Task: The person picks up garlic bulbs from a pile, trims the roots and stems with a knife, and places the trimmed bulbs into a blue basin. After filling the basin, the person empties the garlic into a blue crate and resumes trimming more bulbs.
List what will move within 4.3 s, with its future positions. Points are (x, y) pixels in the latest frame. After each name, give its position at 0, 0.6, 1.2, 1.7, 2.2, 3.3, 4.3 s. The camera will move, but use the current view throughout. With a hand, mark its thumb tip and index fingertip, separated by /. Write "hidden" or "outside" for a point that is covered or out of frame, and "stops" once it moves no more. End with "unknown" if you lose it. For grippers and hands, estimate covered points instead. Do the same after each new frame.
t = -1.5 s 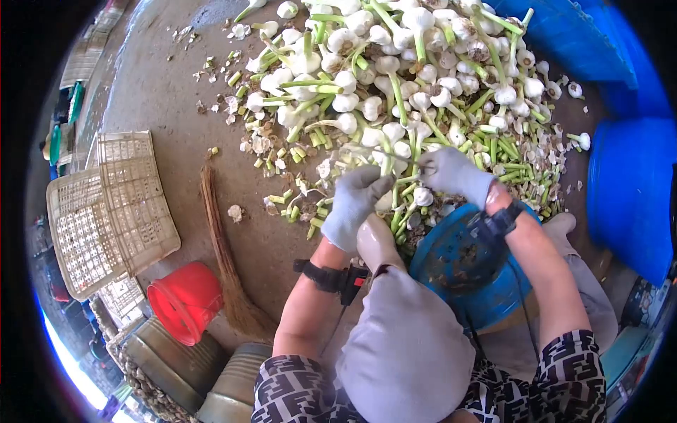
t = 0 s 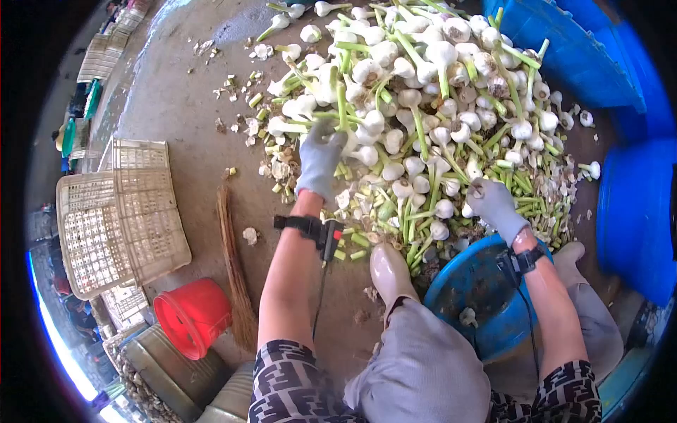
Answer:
knife with wooden handle: (457, 171) (458, 181) (391, 212) (489, 147) hidden (447, 201) (462, 171)
large white garlic bulb: (328, 127) (395, 221) (381, 205) (360, 203) (658, 173) hidden hidden
white garlic bulb with green stem: hidden hidden hidden hidden (405, 150) (423, 205) (447, 212)
left hand: (344, 135)/(336, 122) (394, 198)/(405, 202) (394, 212)/(394, 203) (363, 192)/(372, 173) (431, 151)/(415, 147) (454, 217)/(455, 204) (464, 206)/(469, 200)
right hand: (471, 195)/(473, 189) (477, 203)/(474, 202) (423, 218)/(426, 209) (484, 169)/(483, 169) (614, 159)/(602, 146) (473, 213)/(475, 207) (481, 199)/(476, 194)

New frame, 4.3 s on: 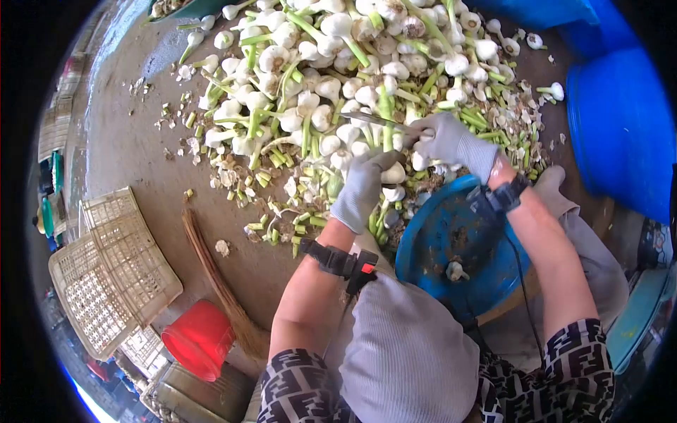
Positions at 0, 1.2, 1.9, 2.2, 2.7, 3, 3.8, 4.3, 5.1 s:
knife with wooden handle: (389, 125) (370, 161) (410, 109) (359, 120) (440, 107) (424, 131) (349, 149) (368, 144) (340, 177)
white garlic bulb with green stem: (391, 171) (457, 272) stops
small white garlic bulb: hidden (348, 167) (379, 142) (379, 165) (447, 236) (472, 269) stops
white garlic bulb with green stem: hidden hidden hidden hidden hidden (317, 174) (347, 170) (310, 179) (335, 183)
left hand: (397, 160)/(405, 152) (368, 176)/(368, 164) (385, 166)/(371, 136) (356, 151)/(371, 149) (367, 183)/(381, 166) (334, 177)/(331, 163) (323, 158)/(345, 155) (327, 168)/(321, 183) (351, 173)/(351, 171)
right hand: (418, 148)/(414, 144) (402, 174)/(406, 166) (402, 123)/(396, 132) (380, 154)/(379, 145) (450, 137)/(452, 139) (433, 148)/(437, 146) (384, 165)/(386, 159) (409, 157)/(410, 153) (379, 162)/(375, 153)

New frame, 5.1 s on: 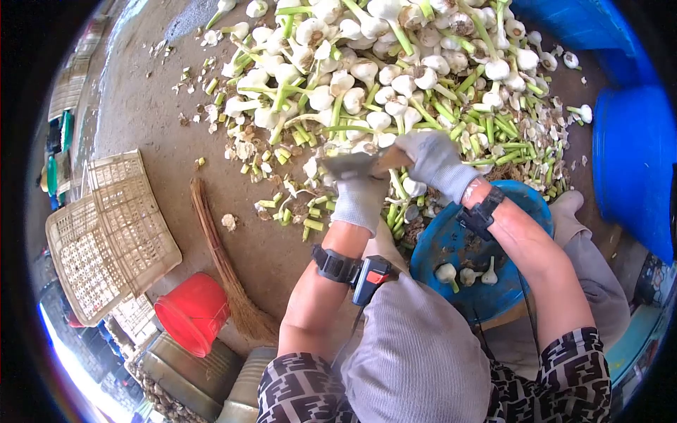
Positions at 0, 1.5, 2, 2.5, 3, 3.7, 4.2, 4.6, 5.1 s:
knife with wooden handle: (368, 164) (376, 162) (387, 158) (426, 91) (458, 115) (384, 131) (374, 162) (393, 149) (431, 107)
white garlic bulb with green stem: (360, 169) (464, 264) stops
small white garlic bulb: hidden (367, 159) (379, 168) (379, 154) (460, 195) (496, 253) stops
white garlic bulb with green stem: hidden hidden hidden hidden (353, 134) (382, 143) (368, 160) (377, 162) (415, 140)
left hand: (379, 161)/(379, 159) (379, 167)/(379, 161) (392, 174)/(393, 168) (371, 141)/(378, 133) (437, 169)/(432, 152) (384, 155)/(378, 141) (391, 171)/(390, 163) (393, 175)/(391, 162) (398, 163)/(394, 126)
right hand: (411, 154)/(408, 144) (410, 174)/(412, 168) (424, 154)/(424, 147) (406, 131)/(404, 128) (474, 150)/(477, 149) (413, 150)/(414, 143) (413, 167)/(414, 159) (438, 152)/(436, 149) (422, 119)/(413, 131)

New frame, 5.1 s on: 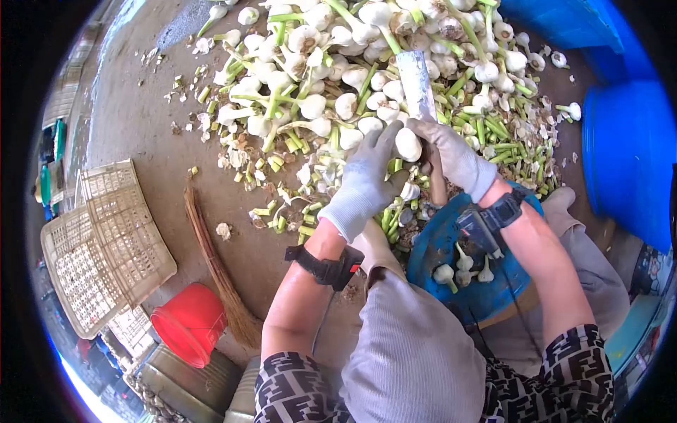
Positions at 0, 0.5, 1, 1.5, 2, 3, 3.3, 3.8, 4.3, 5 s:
knife with wooden handle: (423, 111) (435, 133) (437, 122) (360, 158) (432, 123) (443, 98) (423, 115) (373, 144) (353, 178) (424, 120)
white garlic bulb with green stem: (408, 144) (403, 163) (449, 261) stops
white garlic bulb with green stem: (350, 137) (350, 137) (349, 141) (371, 197) (326, 180) (457, 243) (479, 242) stops
white garlic bulb with green stem: hidden hidden hidden hidden (314, 129) (314, 129) (320, 130) (322, 166) (345, 162) (336, 180)
left hand: (392, 167)/(387, 131) (419, 170)/(420, 158) (356, 147)/(344, 128) (372, 188)/(374, 183) (317, 166)/(330, 166) (377, 156)/(384, 156) (311, 121)/(310, 121) (344, 161)/(337, 155) (352, 160)/(357, 157) (353, 171)/(352, 157)
right hand: (415, 123)/(406, 135) (457, 154)/(458, 151) (456, 153)/(456, 150) (395, 164)/(394, 160) (446, 142)/(444, 138) (460, 129)/(461, 125) (445, 141)/(447, 135) (406, 162)/(411, 157) (393, 178)/(390, 166) (447, 136)/(444, 131)

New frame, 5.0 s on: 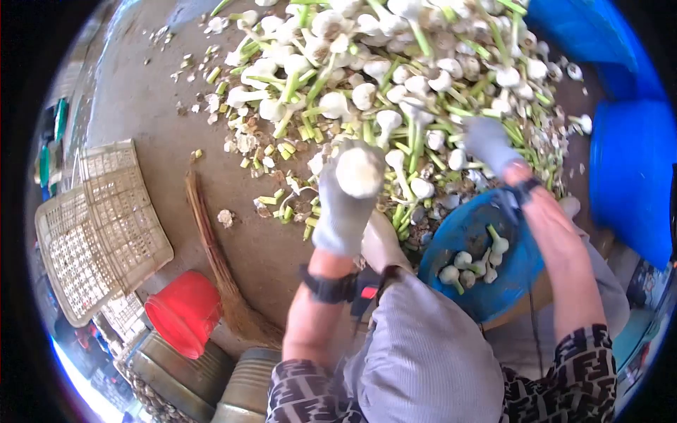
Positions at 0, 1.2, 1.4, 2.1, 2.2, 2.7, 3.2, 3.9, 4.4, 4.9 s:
knife with wooden handle: (444, 118) (446, 139) (374, 169) (446, 95) (461, 83) (534, 128) (563, 111) (383, 156) (470, 111) (408, 103)
white garlic bulb with green stem: (359, 172) (486, 240) (486, 240) (486, 240) (486, 240) hidden hidden hidden hidden hidden
large white garlic bulb: (333, 105) (357, 155) (360, 149) (335, 164) (334, 162) (527, 139) hidden hidden hidden hidden
white garlic bulb with green stem: hidden hidden hidden hidden hidden hidden hidden (379, 145) (363, 184) (412, 160)
left hand: (379, 165)/(378, 150) (337, 138)/(350, 135) (382, 168)/(378, 161) (364, 161)/(362, 146) (327, 148)/(334, 136) (289, 86)/(279, 78) (322, 115)/(326, 118) (402, 166)/(404, 152) (394, 174)/(384, 153) (396, 137)/(416, 139)
right hand: (467, 137)/(463, 132) (466, 146)/(467, 143) (417, 173)/(415, 160) (458, 120)/(462, 113) (454, 118)/(456, 124) (540, 129)/(516, 128) (561, 137)/(556, 138) (421, 167)/(423, 156) (474, 119)/(474, 121) (416, 146)/(411, 136)

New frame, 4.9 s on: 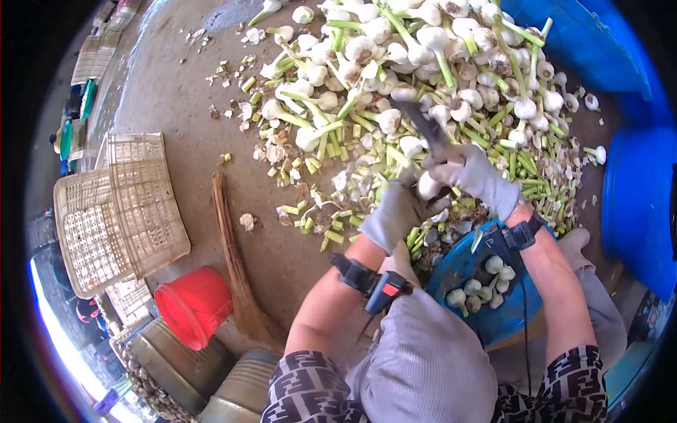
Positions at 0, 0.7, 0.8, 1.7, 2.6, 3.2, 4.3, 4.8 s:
knife with wooden handle: (428, 132) (470, 132) (461, 133) (404, 184) (441, 144) (508, 146) (413, 183) (516, 148)
white garlic bulb with green stem: (429, 185) (451, 285) stops
white garlic bulb with green stem: (308, 137) (298, 95) (297, 98) (396, 189) (427, 184) (505, 261) stops
white garlic bulb with green stem: hidden hidden hidden hidden hidden (426, 123) (415, 166) (467, 242)
left hand: (416, 163)/(434, 166) (317, 114)/(313, 104) (323, 116)/(320, 114) (420, 195)/(422, 189) (428, 168)/(434, 173) (441, 145)/(441, 130) (414, 163)/(423, 162) (478, 218)/(482, 220)
right hand: (433, 173)/(429, 163) (476, 164)/(480, 163) (470, 167)/(476, 165) (435, 191)/(436, 185) (460, 176)/(454, 167) (515, 179)/(518, 177) (450, 189)/(449, 177) (517, 154)/(520, 151)

